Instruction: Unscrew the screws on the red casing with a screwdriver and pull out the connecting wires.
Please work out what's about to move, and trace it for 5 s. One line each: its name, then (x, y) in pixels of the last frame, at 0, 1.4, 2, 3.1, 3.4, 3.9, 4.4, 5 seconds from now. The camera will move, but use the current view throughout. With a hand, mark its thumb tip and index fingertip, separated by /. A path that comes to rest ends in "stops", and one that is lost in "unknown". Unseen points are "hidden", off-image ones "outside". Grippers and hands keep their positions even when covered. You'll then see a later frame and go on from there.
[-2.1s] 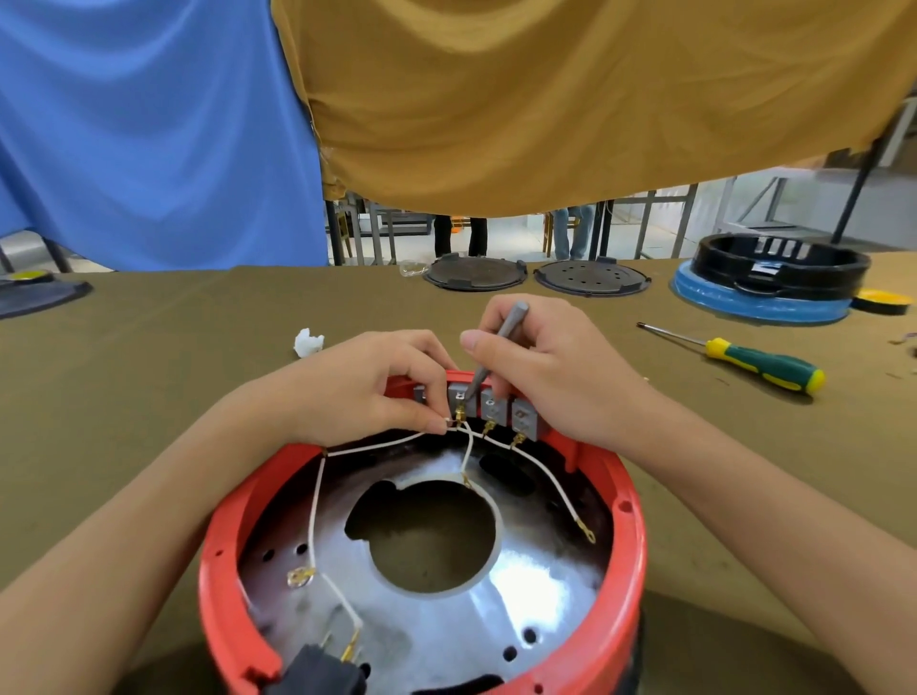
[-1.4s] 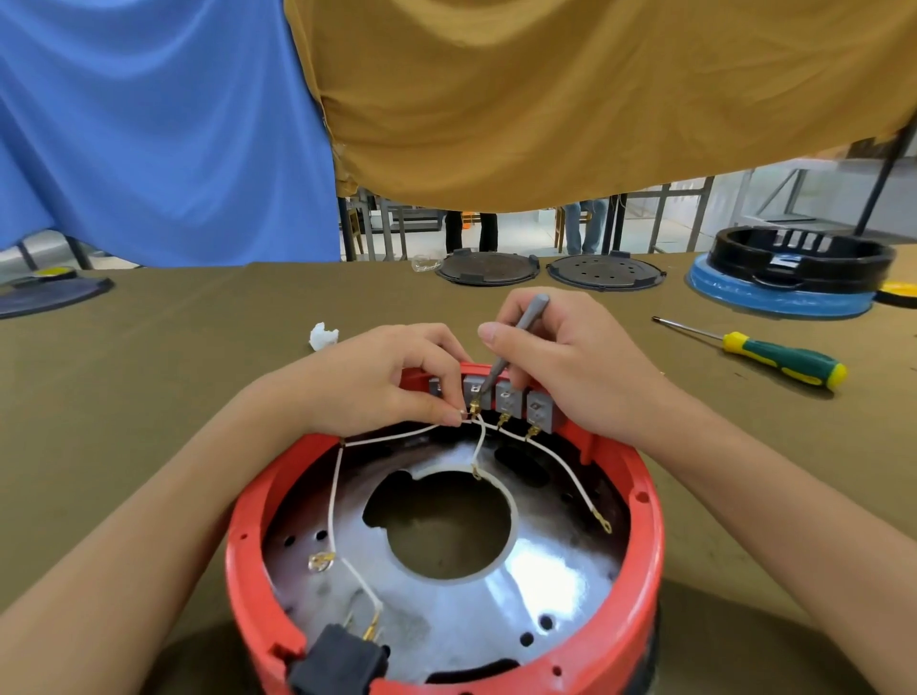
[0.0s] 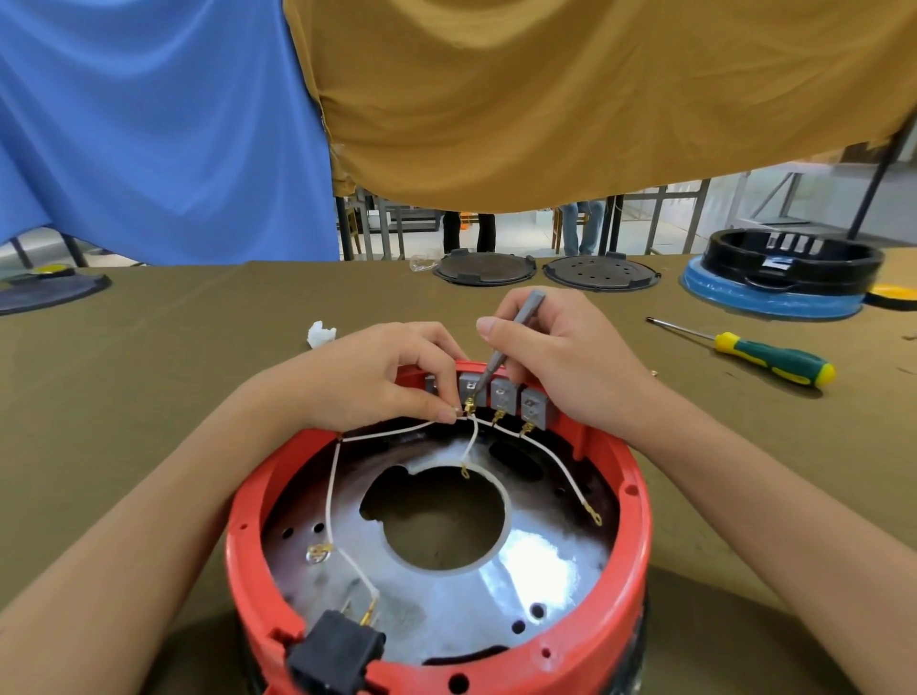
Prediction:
small grey screwdriver: (506, 344) (499, 355) (509, 340) (487, 348) (485, 353) (497, 336) (514, 333) (527, 338)
short white wire with brass terminals: (473, 438) (461, 436) (424, 536) stops
left hand: (461, 418)/(459, 418) (459, 420)/(462, 419) (446, 414)/(458, 392) (445, 408)/(442, 374) (432, 404)/(439, 381) (414, 375)/(438, 362) (417, 398)/(419, 394) (401, 509)/(403, 518)
right hand: (478, 317)/(495, 349) (467, 329)/(487, 362) (477, 314)/(491, 348) (456, 342)/(465, 363) (457, 340)/(466, 361) (473, 328)/(472, 363) (493, 388)/(488, 348) (504, 389)/(500, 348)

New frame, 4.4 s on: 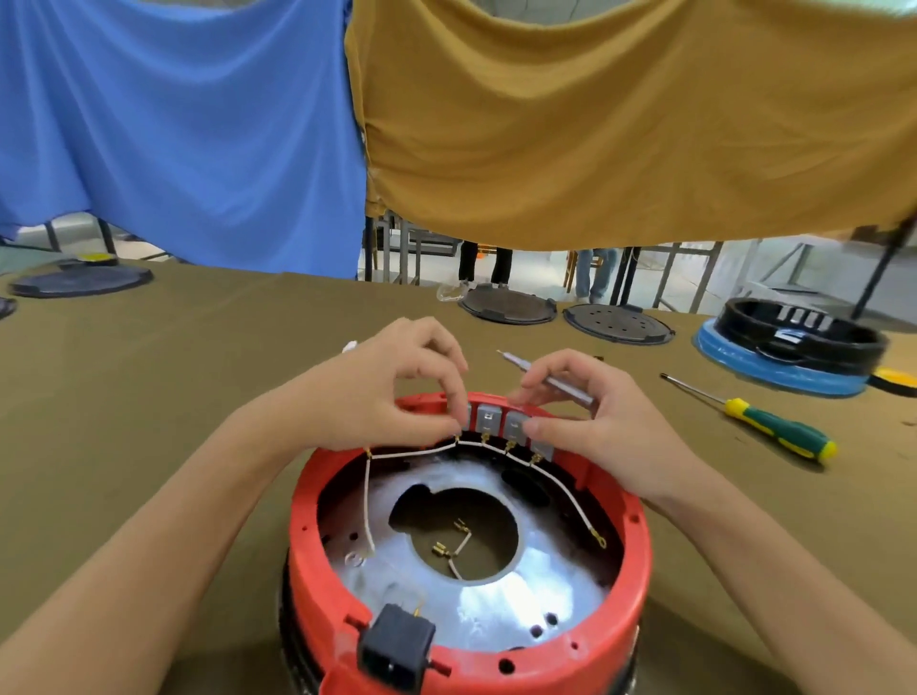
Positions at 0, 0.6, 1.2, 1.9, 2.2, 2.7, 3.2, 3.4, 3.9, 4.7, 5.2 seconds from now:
red round casing: (470, 549) (455, 555) (453, 559) (451, 554) (451, 554) (453, 550) (458, 546) (458, 549) (478, 558) (497, 577) (493, 579)
small grey screwdriver: (552, 381) (562, 387) (559, 388) (591, 368) (640, 367) (675, 395) (627, 395) (620, 420) (603, 377) (590, 375) (546, 388)
short white wire with brass terminals: (453, 553) (458, 564) (491, 522) (537, 392) (576, 373) (628, 421) hidden hidden hidden hidden hidden
left hand: (461, 432)/(464, 428) (432, 532)/(436, 541) (449, 512)/(457, 507) (530, 399)/(529, 404) (446, 382)/(453, 378) (429, 408)/(446, 402) (429, 403)/(434, 391) (419, 410)/(439, 397) (422, 415)/(443, 397) (427, 424)/(445, 404) (483, 462)/(478, 449)
right hand: (526, 429)/(526, 393) (535, 431)/(536, 393) (533, 426)/(533, 393) (544, 388)/(562, 372) (589, 372)/(609, 357) (639, 410)/(649, 394) (601, 411)/(605, 390) (599, 437)/(603, 419) (588, 375)/(571, 378) (579, 369)/(555, 366) (528, 378)/(532, 393)

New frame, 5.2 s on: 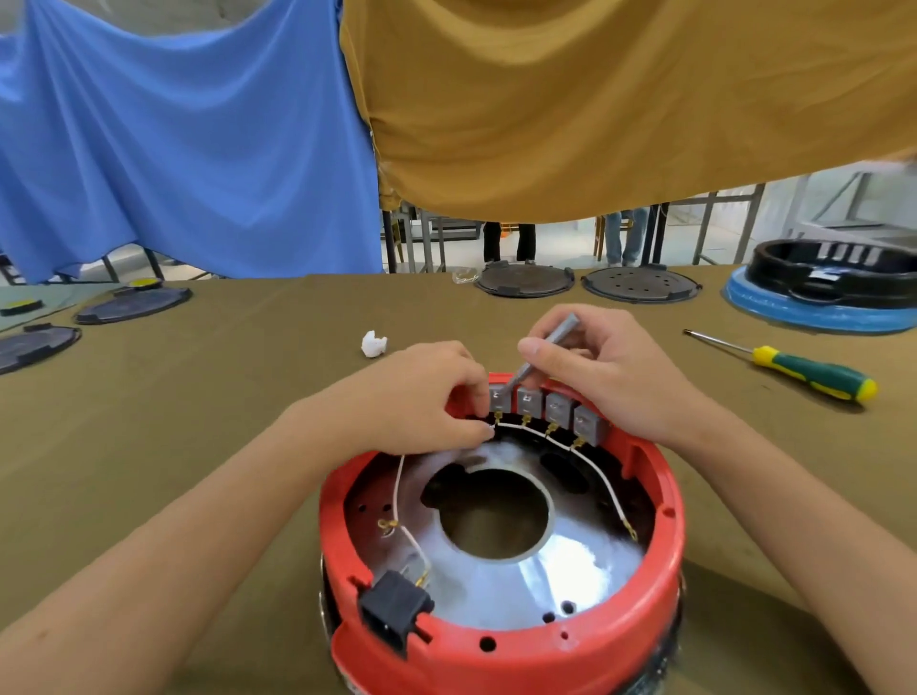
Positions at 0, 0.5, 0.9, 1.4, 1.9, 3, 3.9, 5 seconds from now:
small grey screwdriver: (542, 353) (535, 372) (514, 364) (524, 368) stops
left hand: (490, 430)/(485, 419) (497, 425)/(497, 430) (496, 426)/(494, 428) (497, 425)/(497, 431) stops
right hand: (522, 345)/(529, 359) (509, 373)/(522, 386) (491, 359)/(512, 377) (500, 359)/(517, 379) (499, 367)/(514, 387) (503, 353)/(517, 375) (501, 356)/(515, 376) (504, 349)/(518, 373)

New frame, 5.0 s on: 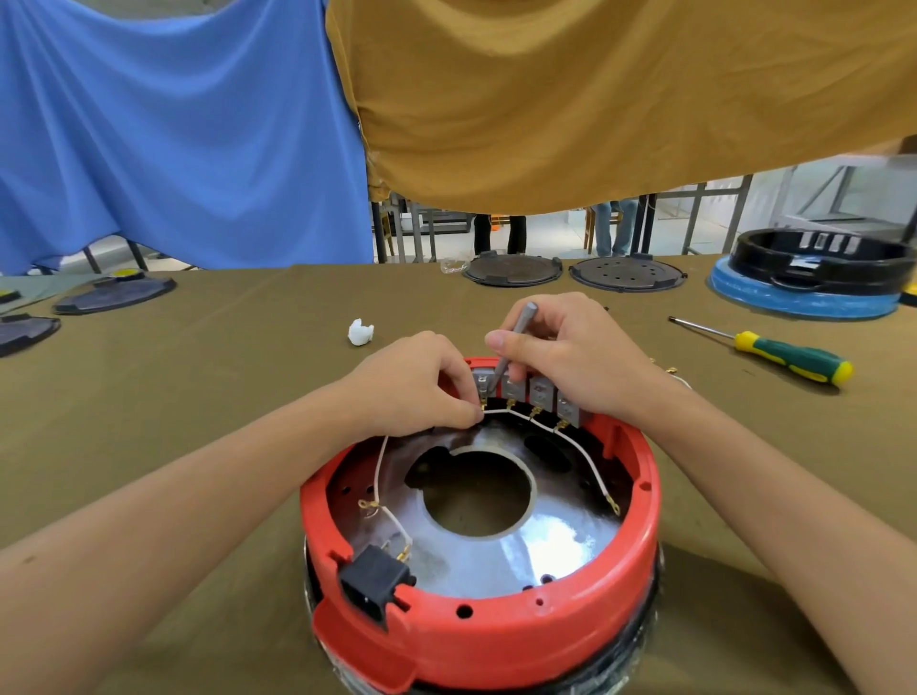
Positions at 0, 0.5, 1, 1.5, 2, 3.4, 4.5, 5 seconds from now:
small grey screwdriver: (510, 348) (512, 348) (508, 345) (510, 347) (513, 341) (532, 334) (523, 351) (522, 351)
left hand: (482, 414)/(482, 419) (482, 414)/(484, 421) (480, 415)/(480, 422) (481, 413)/(481, 420) (482, 412)/(481, 419) (458, 385)/(472, 394) (486, 413)/(484, 417) (486, 411)/(481, 416)
right hand: (488, 331)/(502, 355) (490, 327)/(503, 350) (485, 324)/(500, 350) (486, 326)/(501, 352) (487, 325)/(504, 352) (511, 316)/(519, 339) (502, 342)/(510, 362) (504, 342)/(512, 363)

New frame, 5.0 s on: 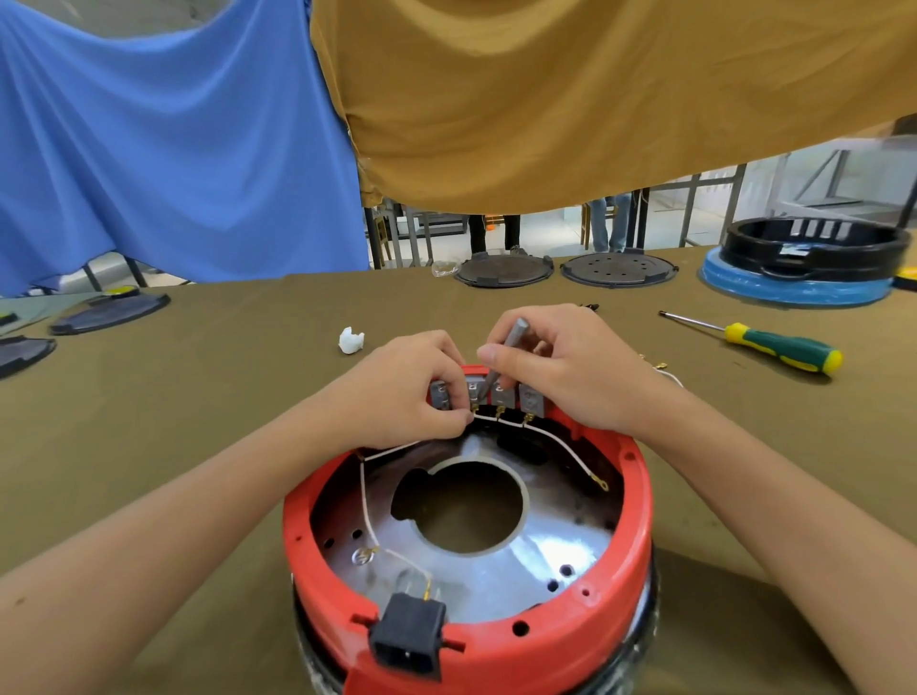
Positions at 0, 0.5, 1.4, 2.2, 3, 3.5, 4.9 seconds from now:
right hand: (484, 347)/(493, 367) (476, 356)/(487, 375) (467, 348)/(483, 370) (468, 334)/(487, 360) (466, 340)/(486, 365) (470, 332)/(488, 360) (466, 339)/(483, 364)

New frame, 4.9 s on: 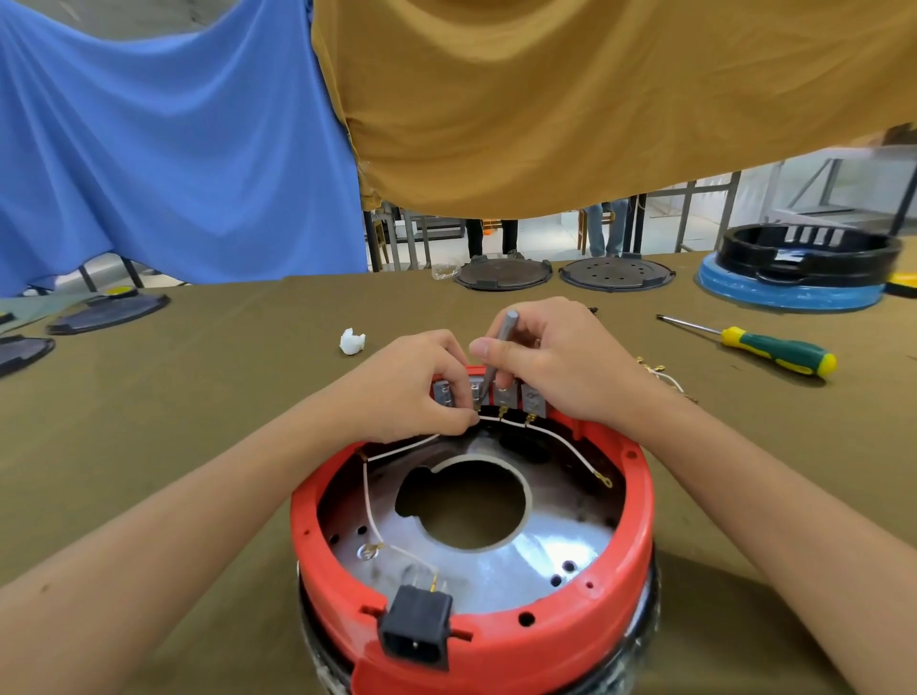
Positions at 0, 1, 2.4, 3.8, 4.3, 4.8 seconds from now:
small grey screwdriver: (497, 355) (499, 353) (500, 352) (502, 350) (521, 340) (509, 350)
left hand: (477, 416)/(469, 419) (476, 415)/(468, 419) (479, 419)/(471, 422) (474, 397)/(453, 413) (444, 373)/(459, 371) (459, 431)/(454, 421)
right hand: (470, 339)/(487, 364) (472, 335)/(488, 362) (473, 328)/(490, 359) (477, 327)/(494, 356) (503, 323)/(507, 344) (492, 339)/(497, 360)

